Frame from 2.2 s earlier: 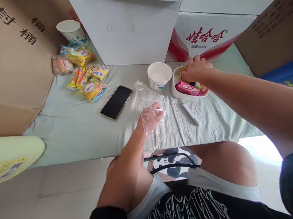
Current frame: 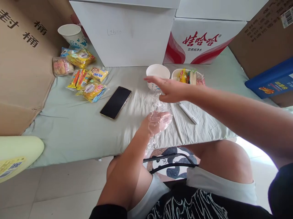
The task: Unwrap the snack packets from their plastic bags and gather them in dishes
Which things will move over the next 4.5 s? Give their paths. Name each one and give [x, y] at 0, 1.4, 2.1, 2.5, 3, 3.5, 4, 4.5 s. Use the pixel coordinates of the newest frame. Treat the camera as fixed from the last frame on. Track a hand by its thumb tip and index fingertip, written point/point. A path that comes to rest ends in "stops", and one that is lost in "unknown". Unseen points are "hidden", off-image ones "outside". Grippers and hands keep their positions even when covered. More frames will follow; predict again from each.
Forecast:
clear plastic wrap: [157, 120] [167, 112] [169, 130] [167, 129] [164, 131] [172, 118] [181, 112] [179, 110]
left hand: [166, 121]/[165, 123] [153, 114]/[153, 116] [144, 128]/[138, 134] [145, 127]/[139, 132] [146, 137]/[138, 144] [148, 118]/[143, 126] [153, 118]/[150, 119] [158, 109]/[152, 113]
right hand: [162, 97]/[144, 83] [185, 133]/[183, 124] [190, 132]/[191, 134] [195, 125]/[188, 130] [183, 129]/[181, 131] [197, 113]/[193, 118] [214, 107]/[205, 113] [204, 108]/[201, 112]

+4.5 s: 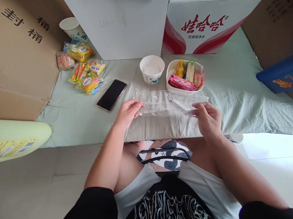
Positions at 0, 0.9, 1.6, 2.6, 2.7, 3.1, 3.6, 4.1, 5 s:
clear plastic wrap: [168, 104] [168, 105] [167, 106] [165, 113] [165, 114] [166, 119] [163, 114] [165, 134] [170, 112]
left hand: [146, 102]/[142, 107] [144, 111]/[138, 110] [139, 108]/[136, 114] [146, 106]/[136, 106] [147, 108]/[137, 104] [149, 111]/[146, 105] [144, 100]/[140, 101] [150, 111]/[146, 110] [172, 118]/[164, 116]
right hand: [196, 102]/[194, 107] [199, 103]/[204, 104] [199, 105]/[205, 104] [192, 112]/[196, 112] [192, 110]/[197, 115] [192, 110]/[205, 105] [190, 113]/[197, 100] [204, 105]/[198, 105] [170, 114]/[171, 114]

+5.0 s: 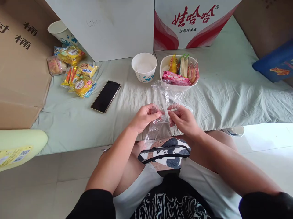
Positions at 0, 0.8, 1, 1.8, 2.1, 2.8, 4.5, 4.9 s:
clear plastic wrap: [165, 109] [166, 128] [164, 125] [166, 112] [163, 115] [168, 109] hidden hidden
left hand: [166, 116]/[160, 114] [155, 114]/[154, 116] [152, 105]/[154, 115] [163, 116]/[159, 105] [156, 111]/[157, 106] [150, 108]/[144, 101] [140, 104]/[141, 105] [135, 106]/[135, 108]
right hand: [165, 111]/[167, 111] [175, 125]/[172, 126] [184, 114]/[174, 118] [169, 111]/[171, 114] [170, 113]/[169, 109] [175, 111]/[180, 102] [136, 76]/[136, 79] [102, 80]/[94, 77]

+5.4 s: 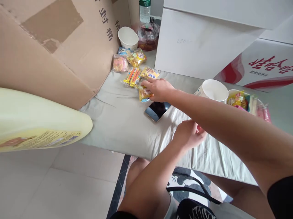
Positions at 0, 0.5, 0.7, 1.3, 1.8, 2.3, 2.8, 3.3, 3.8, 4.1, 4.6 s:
clear plastic wrap: [145, 93] [246, 121] [241, 130] [255, 134] [226, 121] [214, 114] [214, 116] [213, 117] [221, 132] [225, 134] [230, 133]
yellow and blue snack packets: [145, 93] [248, 124] [239, 131] [255, 134] [229, 122] [214, 113] [214, 116] [217, 117] [234, 137] [236, 139] [255, 142]
slim white knife: hidden hidden hidden hidden [233, 135] [240, 128] [228, 129] [242, 134] [246, 136] stops
left hand: [204, 131]/[201, 135] [224, 121]/[219, 128] [247, 133]/[224, 123] [274, 144]/[243, 125] [236, 123]/[215, 110] [217, 121]/[207, 102] [215, 123]/[204, 104] [214, 118]/[204, 112] [198, 116]/[197, 109] [203, 122]/[204, 117] [217, 139]/[219, 139]
right hand: [152, 97]/[141, 86] [242, 130]/[229, 110] [233, 141]/[238, 119] [255, 136]/[258, 141] [238, 141]/[236, 137] [250, 136]/[238, 133] [242, 136]/[227, 133] [248, 138]/[242, 132] [258, 141]/[252, 139] [271, 146]/[260, 140] [277, 170]/[266, 167]

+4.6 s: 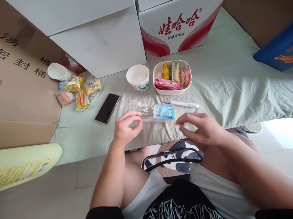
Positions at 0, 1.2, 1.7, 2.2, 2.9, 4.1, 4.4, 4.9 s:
clear plastic wrap: [151, 111] [150, 129] [142, 121] [147, 126] [147, 124] [145, 123] [152, 115] [155, 114]
yellow and blue snack packets: [163, 111] [164, 116] [189, 97] [172, 85] [160, 76] [157, 73] stops
left hand: [141, 121]/[141, 121] [148, 109]/[144, 113] [137, 107]/[134, 110] [141, 109]/[137, 113] [142, 110]/[140, 113] [139, 117]/[134, 114] [133, 106]/[128, 104] [135, 103]/[134, 104]
right hand: [180, 127]/[176, 127] [167, 122]/[159, 109] [180, 96]/[182, 91] unknown

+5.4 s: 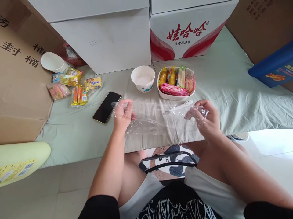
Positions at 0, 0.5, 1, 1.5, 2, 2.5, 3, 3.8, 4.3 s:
clear plastic wrap: [158, 116] [164, 120] [163, 118] [159, 120] [159, 115] [167, 122] [163, 118] [159, 122] [166, 150]
left hand: [134, 101]/[132, 103] [141, 109]/[138, 107] [133, 108]/[130, 107] [128, 105]/[130, 105] [139, 110]/[135, 102] [132, 121]/[124, 121] [139, 107]/[134, 108] [129, 100]/[126, 112] [155, 112]/[147, 126]
right hand: [187, 107]/[193, 110] [192, 105]/[197, 108] [195, 103]/[196, 104] [192, 107]/[196, 103] [188, 107]/[189, 104] [203, 113]/[207, 118] [188, 110]/[192, 107] [192, 105]/[189, 109] [169, 142]/[167, 134]

